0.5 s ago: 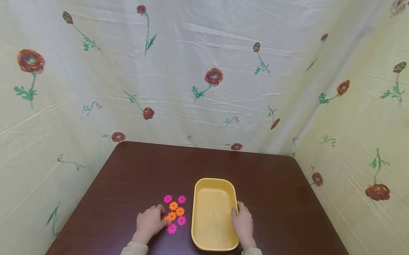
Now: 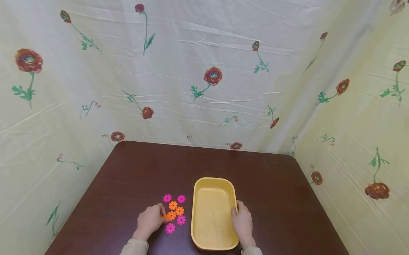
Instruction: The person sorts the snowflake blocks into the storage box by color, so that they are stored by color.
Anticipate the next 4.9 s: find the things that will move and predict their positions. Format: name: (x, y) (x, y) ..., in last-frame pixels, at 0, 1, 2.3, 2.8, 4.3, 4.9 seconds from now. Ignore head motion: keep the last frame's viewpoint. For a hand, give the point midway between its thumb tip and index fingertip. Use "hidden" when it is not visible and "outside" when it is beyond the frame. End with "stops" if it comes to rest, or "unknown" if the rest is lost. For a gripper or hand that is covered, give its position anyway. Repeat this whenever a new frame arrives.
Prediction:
orange snowflake block: (167, 217) (212, 188) (223, 195) stops
left hand: (160, 217) (205, 184) (215, 192) (215, 192) (176, 173) (168, 192)

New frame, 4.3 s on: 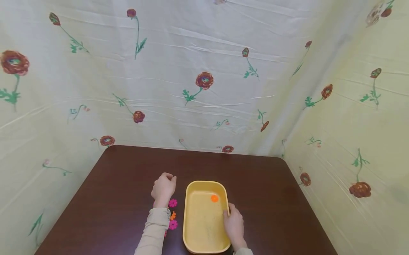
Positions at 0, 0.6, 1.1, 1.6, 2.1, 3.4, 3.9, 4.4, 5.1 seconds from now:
orange snowflake block: (166, 209) (166, 209) (166, 209) (166, 209) (166, 208) (167, 198) (175, 187) (192, 184) (207, 191)
left hand: (168, 177) (159, 196) (162, 206) (161, 206) (160, 207) (163, 195) (168, 185) (184, 181) (198, 191)

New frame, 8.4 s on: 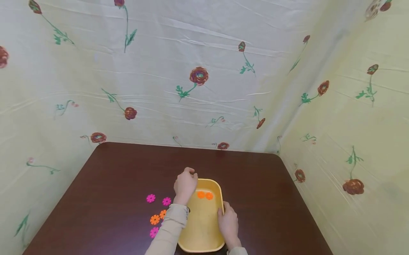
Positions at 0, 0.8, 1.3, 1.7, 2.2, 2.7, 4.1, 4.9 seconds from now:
orange snowflake block: (163, 214) (163, 214) (163, 214) (163, 214) (163, 214) (166, 213) (170, 192) (195, 187)
left hand: (188, 172) (166, 183) (161, 199) (160, 209) (160, 210) (159, 207) (165, 190) (189, 184)

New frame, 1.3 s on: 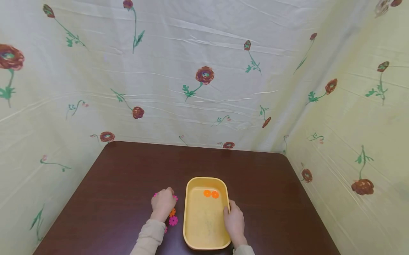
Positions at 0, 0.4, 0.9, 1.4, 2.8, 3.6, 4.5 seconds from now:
orange snowflake block: (173, 212) (173, 212) (173, 212) (173, 210) (177, 190) (201, 185) (215, 195)
left hand: (168, 196) (167, 206) (167, 207) (166, 205) (171, 187) (195, 182) (208, 191)

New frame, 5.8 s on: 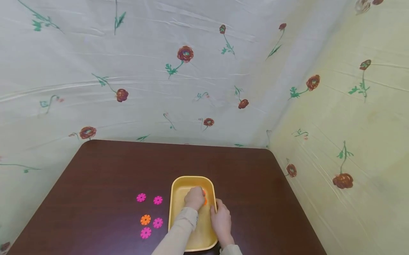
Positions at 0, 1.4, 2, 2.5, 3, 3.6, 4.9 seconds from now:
left hand: (197, 198) (190, 179) (160, 178) (148, 195) (135, 210) (138, 220) (135, 220)

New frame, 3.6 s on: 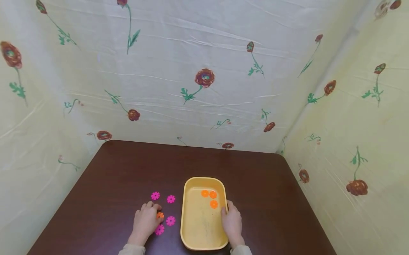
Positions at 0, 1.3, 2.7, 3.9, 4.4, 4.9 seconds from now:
orange snowflake block: (160, 216) (159, 213) (191, 186) (205, 193) (206, 198) (206, 202)
left hand: (157, 214) (154, 213) (185, 180) (198, 187) (197, 191) (198, 194)

